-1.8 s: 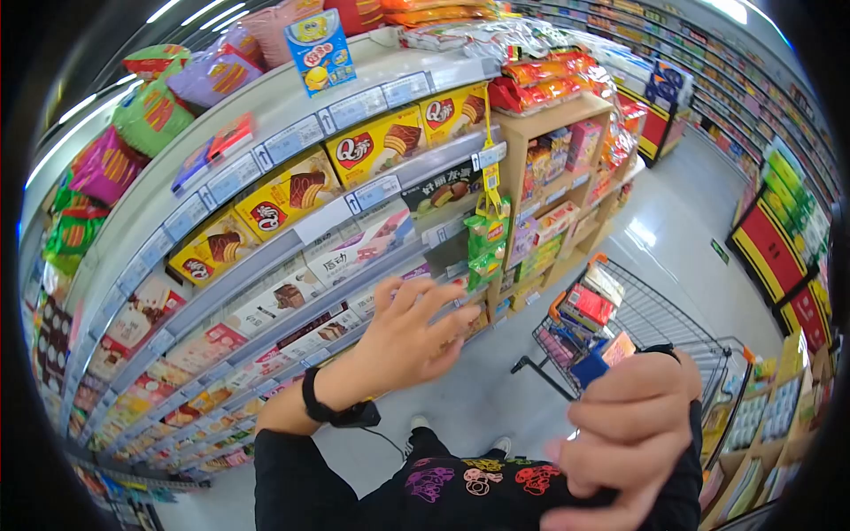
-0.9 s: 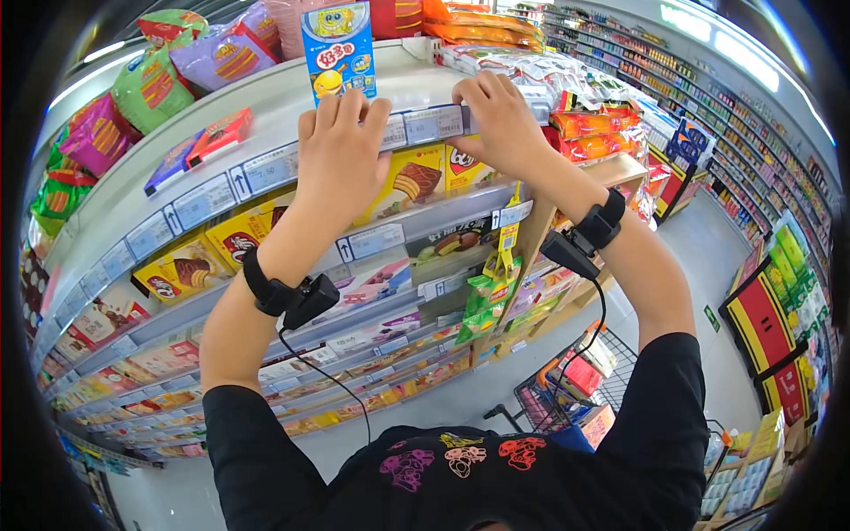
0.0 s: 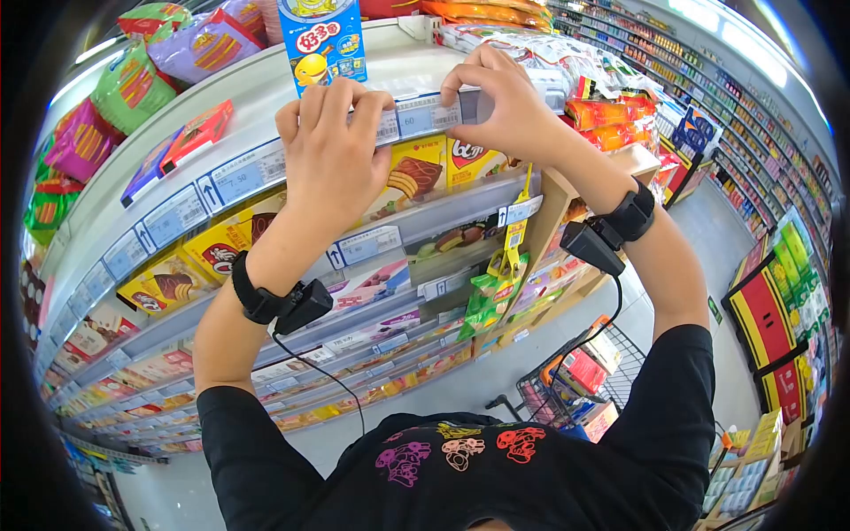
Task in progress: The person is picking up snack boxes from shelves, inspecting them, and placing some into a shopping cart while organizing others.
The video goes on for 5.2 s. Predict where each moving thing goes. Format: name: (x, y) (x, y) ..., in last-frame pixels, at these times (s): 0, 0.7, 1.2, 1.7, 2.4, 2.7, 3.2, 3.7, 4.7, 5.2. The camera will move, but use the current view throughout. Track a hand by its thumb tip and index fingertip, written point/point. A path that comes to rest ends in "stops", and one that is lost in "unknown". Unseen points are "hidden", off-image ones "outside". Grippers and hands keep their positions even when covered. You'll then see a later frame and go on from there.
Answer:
blue and white price tag: (429, 114) (436, 114) (432, 113) (427, 115) (429, 115) (451, 111) (464, 108) stops
left hand: (378, 144)/(388, 109) (373, 141)/(375, 120) (375, 141)/(376, 114) (376, 142)/(377, 114) (372, 140)/(376, 115) (375, 141)/(379, 115) (375, 140)/(379, 114) (375, 145)/(377, 115) (283, 159)/(292, 115) (324, 230)/(320, 164)
right hand: (458, 129)/(459, 100) (473, 126)/(479, 101) (466, 127)/(454, 88) (453, 128)/(443, 101) (423, 106)/(419, 70) (453, 97)/(443, 69) (471, 95)/(470, 70) (487, 94)/(494, 77) (508, 112)/(506, 65) (495, 132)/(512, 69)

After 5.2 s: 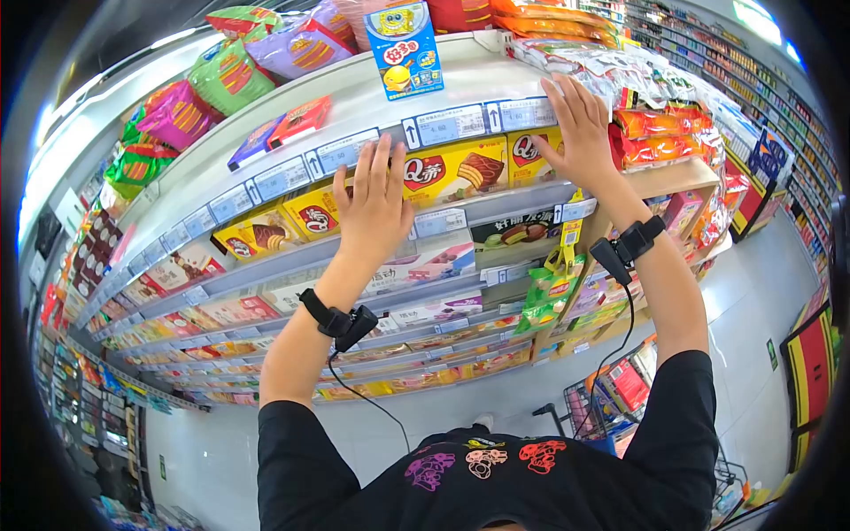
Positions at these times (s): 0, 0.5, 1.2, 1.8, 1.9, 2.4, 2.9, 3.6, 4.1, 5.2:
peach Pocky box: (632, 439) (632, 439) (632, 439) (633, 448) (639, 444) (656, 417) (433, 456) (390, 413) (456, 355) (303, 79)
left hand: (401, 202)/(401, 150) (539, 286)/(556, 251) (614, 417)/(613, 411) (631, 448)/(628, 439) (632, 453)/(629, 443) (631, 446)/(648, 407) (426, 491)/(399, 454) (344, 437)/(361, 398) (418, 361)/(427, 326) (284, 106)/(290, 82)
right hand: (541, 135)/(548, 82) (577, 282)/(589, 255) (631, 455)/(636, 457) (630, 452)/(624, 454) (636, 452)/(629, 454) (652, 437)/(661, 422) (440, 486)/(460, 452) (417, 467)/(434, 389) (488, 380)/(479, 339) (315, 100)/(318, 68)

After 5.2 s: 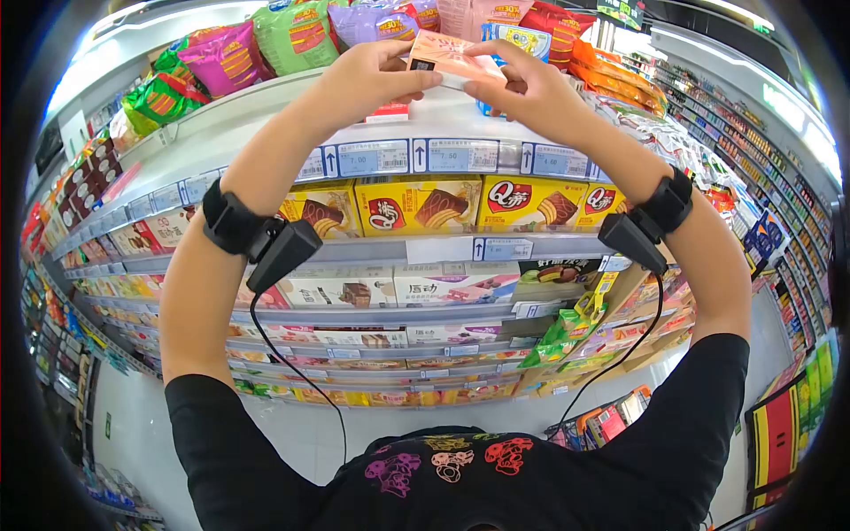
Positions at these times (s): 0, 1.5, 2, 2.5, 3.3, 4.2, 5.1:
peach Pocky box: (456, 61) (445, 103) stops
left hand: (437, 79)/(432, 58) (411, 113)/(428, 102) (413, 114)/(424, 102) (414, 111)/(420, 101) (526, 407)/(546, 398) outside (626, 499)/(642, 486)
right hand: (471, 89)/(472, 58) (467, 115)/(462, 102) (465, 109)/(462, 103) (466, 95)/(464, 92) (552, 403)/(549, 386) outside (612, 512)/(613, 518)

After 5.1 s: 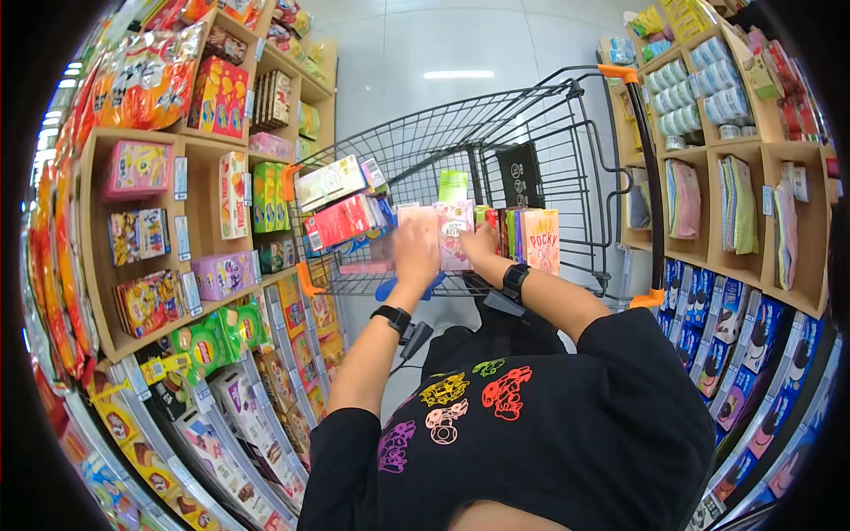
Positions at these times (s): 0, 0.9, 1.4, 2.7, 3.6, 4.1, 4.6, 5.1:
pink floral Pejoy box: (456, 234) (452, 228) (309, 493) (244, 517) outside outside stops
left hand: (434, 245)/(420, 217) (450, 242)/(426, 224) (341, 498)/(293, 476) (258, 523)/(249, 517) outside outside stops
right hand: (466, 233)/(479, 225) (462, 238)/(473, 231) (340, 464)/(331, 453) (244, 501)/(236, 493) outside outside outside outside

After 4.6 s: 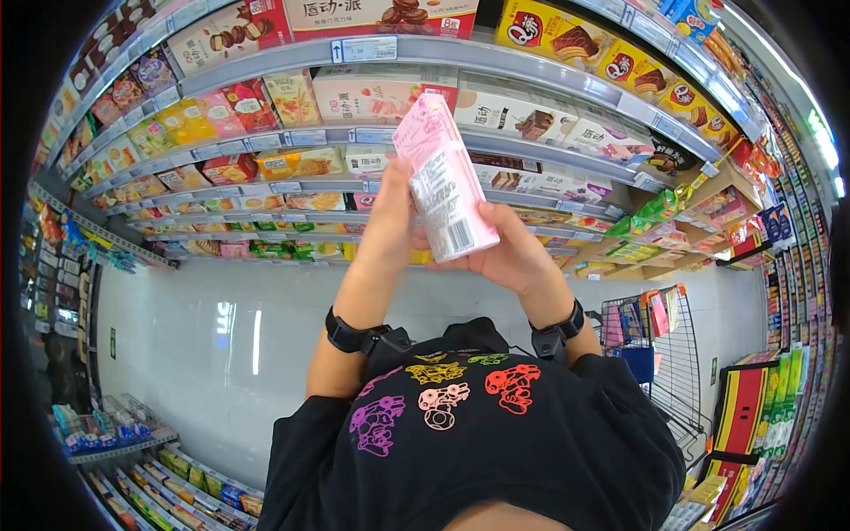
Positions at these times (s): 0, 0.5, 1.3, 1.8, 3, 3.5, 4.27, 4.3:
pink floral Pejoy box: (444, 179) (469, 183) (464, 184) (481, 182) (474, 179) (475, 151) (298, 154) (288, 155)
left hand: (402, 162)/(423, 161) (426, 174)/(429, 159) (427, 181)/(423, 161) (449, 180)/(441, 163) (424, 161)/(423, 144) (440, 144)/(431, 128) (271, 152)/(274, 134) (262, 153)/(265, 135)
right hand: (483, 200)/(433, 198) (521, 177)/(441, 181) (512, 184)/(438, 187) (526, 186)/(460, 186) (513, 224)/(472, 178) (525, 164)/(456, 161) (337, 165)/(285, 170) (326, 167)/(275, 171)

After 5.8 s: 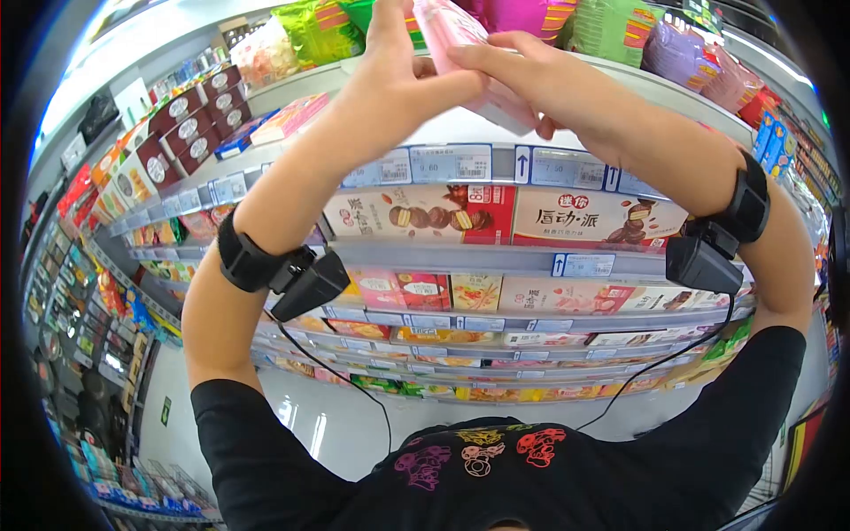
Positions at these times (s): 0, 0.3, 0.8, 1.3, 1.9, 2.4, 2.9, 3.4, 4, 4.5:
pink floral Pejoy box: (473, 61) (452, 45) (455, 82) (454, 90) (455, 94) hidden hidden hidden hidden hidden
left hand: (476, 87)/outside (442, 49)/(449, 23) (437, 93)/(435, 73) (434, 108)/(438, 84) (439, 102)/(440, 92) (629, 88)/(624, 50) unknown
right hand: (456, 55)/(482, 60) (458, 74)/(463, 59) (474, 99)/(464, 77) (471, 108)/(465, 86) (469, 109)/(467, 86) (654, 79)/(646, 55) unknown

